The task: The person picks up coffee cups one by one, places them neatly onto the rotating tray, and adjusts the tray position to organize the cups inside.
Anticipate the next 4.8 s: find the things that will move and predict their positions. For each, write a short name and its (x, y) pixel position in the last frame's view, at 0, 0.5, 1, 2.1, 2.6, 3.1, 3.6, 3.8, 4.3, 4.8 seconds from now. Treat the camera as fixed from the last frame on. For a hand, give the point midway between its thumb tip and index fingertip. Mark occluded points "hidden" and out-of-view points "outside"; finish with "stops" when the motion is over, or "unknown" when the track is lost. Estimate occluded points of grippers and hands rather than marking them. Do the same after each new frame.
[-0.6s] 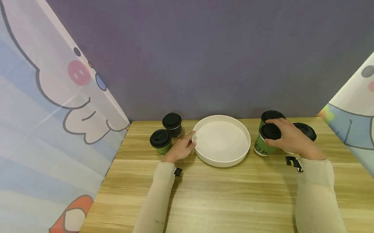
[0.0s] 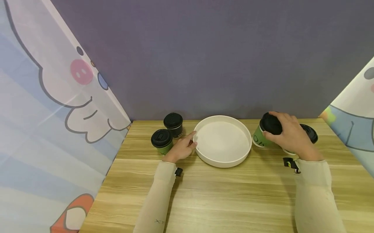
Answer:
green coffee cup with black lid: (266, 131) (262, 127) (250, 129) (225, 140) (220, 140) (214, 142) (211, 143) (211, 143) (209, 143) (206, 138)
right hand: (269, 123) (265, 120) (251, 122) (224, 136) (219, 138) (215, 140) (214, 139) (213, 139) (212, 140) (220, 133)

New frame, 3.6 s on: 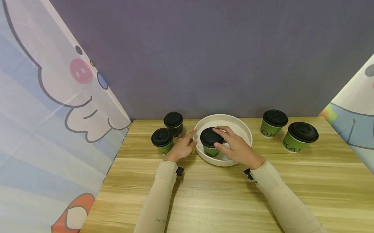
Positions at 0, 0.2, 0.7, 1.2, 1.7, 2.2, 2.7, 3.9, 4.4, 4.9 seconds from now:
green coffee cup with black lid: (212, 142) (211, 142) (209, 141) (206, 135) stops
green coffee cup with black lid: (300, 137) (300, 137) (300, 137) (300, 137) (300, 137) (300, 137) (297, 136) (296, 135) (294, 134) (293, 130)
right hand: (214, 138) (213, 138) (212, 139) (220, 132) (254, 118) (288, 114) (298, 117) (301, 126) (298, 124) (297, 119)

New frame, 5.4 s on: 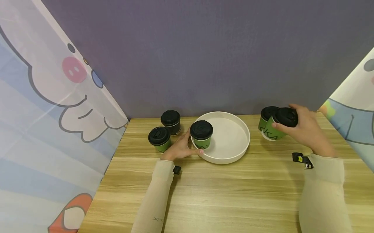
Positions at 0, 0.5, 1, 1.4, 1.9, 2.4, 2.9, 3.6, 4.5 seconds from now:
green coffee cup with black lid: (280, 124) (269, 121) (252, 124) (243, 128) (233, 133) (227, 138) (222, 141) stops
right hand: (285, 113) (273, 115) (255, 119) (244, 123) (233, 130) (224, 135) (220, 139) stops

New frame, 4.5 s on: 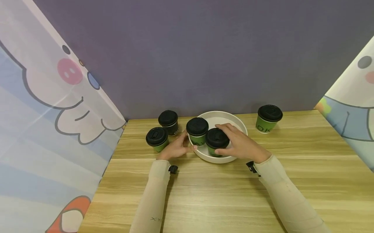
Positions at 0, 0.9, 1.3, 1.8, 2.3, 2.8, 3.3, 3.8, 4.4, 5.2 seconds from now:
right hand: (216, 140) (260, 113) (270, 113) (271, 112) (271, 114) (270, 114) (271, 115) (272, 115) (272, 115) (272, 110)

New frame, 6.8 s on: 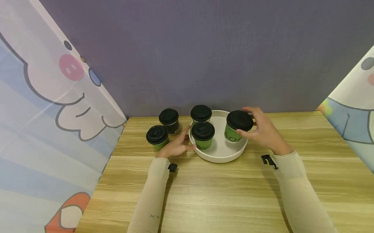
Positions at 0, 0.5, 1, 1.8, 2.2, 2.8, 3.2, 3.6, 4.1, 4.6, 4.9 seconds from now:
green coffee cup with black lid: (238, 126) (230, 132) (224, 137) (220, 142) (218, 143) (217, 143) (217, 143) (212, 142) (206, 141) stops
right hand: (242, 121) (233, 126) (227, 132) (220, 139) (217, 140) (215, 141) (214, 141) unknown

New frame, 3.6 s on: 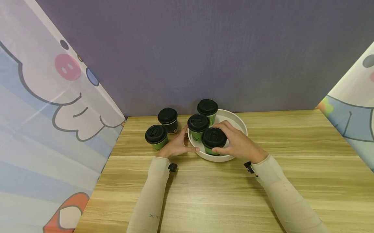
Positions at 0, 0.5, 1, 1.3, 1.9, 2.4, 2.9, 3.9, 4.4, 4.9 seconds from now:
left hand: (193, 136) (193, 136) (191, 134) (191, 134) (189, 131) (189, 131) (188, 136) (160, 125) (159, 131) (158, 133)

